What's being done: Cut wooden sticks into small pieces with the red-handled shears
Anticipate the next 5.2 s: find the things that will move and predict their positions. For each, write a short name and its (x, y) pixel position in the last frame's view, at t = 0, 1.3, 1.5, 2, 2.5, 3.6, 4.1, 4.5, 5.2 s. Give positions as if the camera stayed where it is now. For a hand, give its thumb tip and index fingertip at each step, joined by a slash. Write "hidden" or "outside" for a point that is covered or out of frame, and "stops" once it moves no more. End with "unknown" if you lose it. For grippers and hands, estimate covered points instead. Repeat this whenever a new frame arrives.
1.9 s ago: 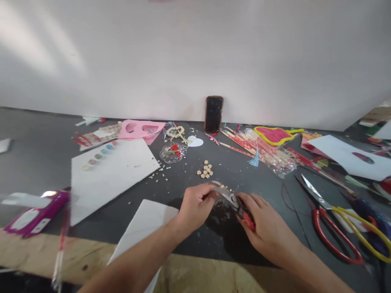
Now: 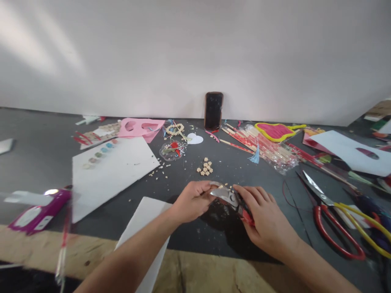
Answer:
red-handled shears: (237, 202) (238, 204) (238, 203) (244, 192) (264, 179) (262, 182) (262, 182) (264, 182) (285, 176)
thin wooden stick: (215, 188) (216, 188) (215, 188) (216, 185) (206, 175) (212, 179) (212, 180) (214, 179) (215, 177)
left hand: (222, 193)/(227, 201) (223, 191)/(225, 199) (220, 190)/(225, 197) (216, 185)/(219, 192) (207, 177)/(210, 179) (209, 180)/(214, 180) stops
right hand: (246, 212)/(233, 188) (247, 214)/(235, 195) (246, 213)/(235, 196) (249, 201)/(240, 185) (260, 183)/(269, 170) (238, 193)/(234, 191) (230, 187)/(228, 188) (272, 178)/(266, 176) (278, 177)/(280, 185)

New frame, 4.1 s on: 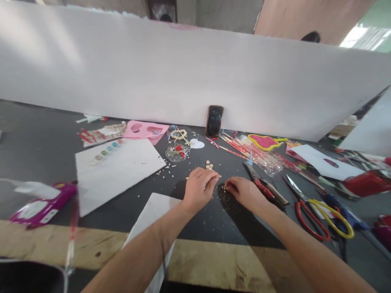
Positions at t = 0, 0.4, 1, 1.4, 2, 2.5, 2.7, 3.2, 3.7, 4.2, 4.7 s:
red-handled shears: (257, 181) (258, 180) (274, 175) (277, 174) (247, 187) (240, 190) (239, 190) (239, 190) (242, 194) stops
left hand: (217, 178)/(220, 178) (218, 178)/(222, 176) (218, 178)/(222, 176) (218, 179)/(223, 177) (218, 175)/(220, 174) (219, 176)/(223, 176) (220, 176)/(223, 177) (220, 177)/(222, 181) (222, 180)/(225, 186) (224, 182)/(226, 188) (224, 182)/(226, 186)
right hand: (230, 185)/(228, 186) (264, 178)/(259, 177) (268, 177)/(270, 184) (275, 178)/(261, 173) (255, 204)/(247, 198) (253, 206)/(242, 199) (253, 206)/(241, 200) (251, 206)/(241, 200) (245, 204)/(242, 184) (244, 206)/(242, 192) (244, 206)/(240, 189)

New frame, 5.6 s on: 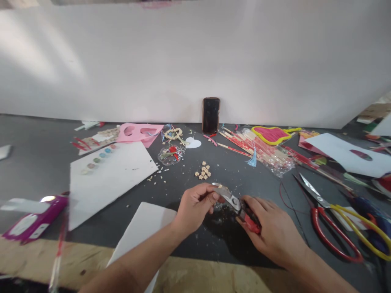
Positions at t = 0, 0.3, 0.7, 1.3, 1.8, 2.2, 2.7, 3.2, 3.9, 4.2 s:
right hand: (246, 218)/(240, 201) (243, 216)/(238, 195) (243, 216)/(238, 195) (245, 215)/(239, 195) (242, 217)/(238, 194) (244, 219)/(240, 201) (242, 215)/(238, 191) (243, 220)/(238, 200) (242, 214)/(238, 191) (242, 217)/(237, 194)

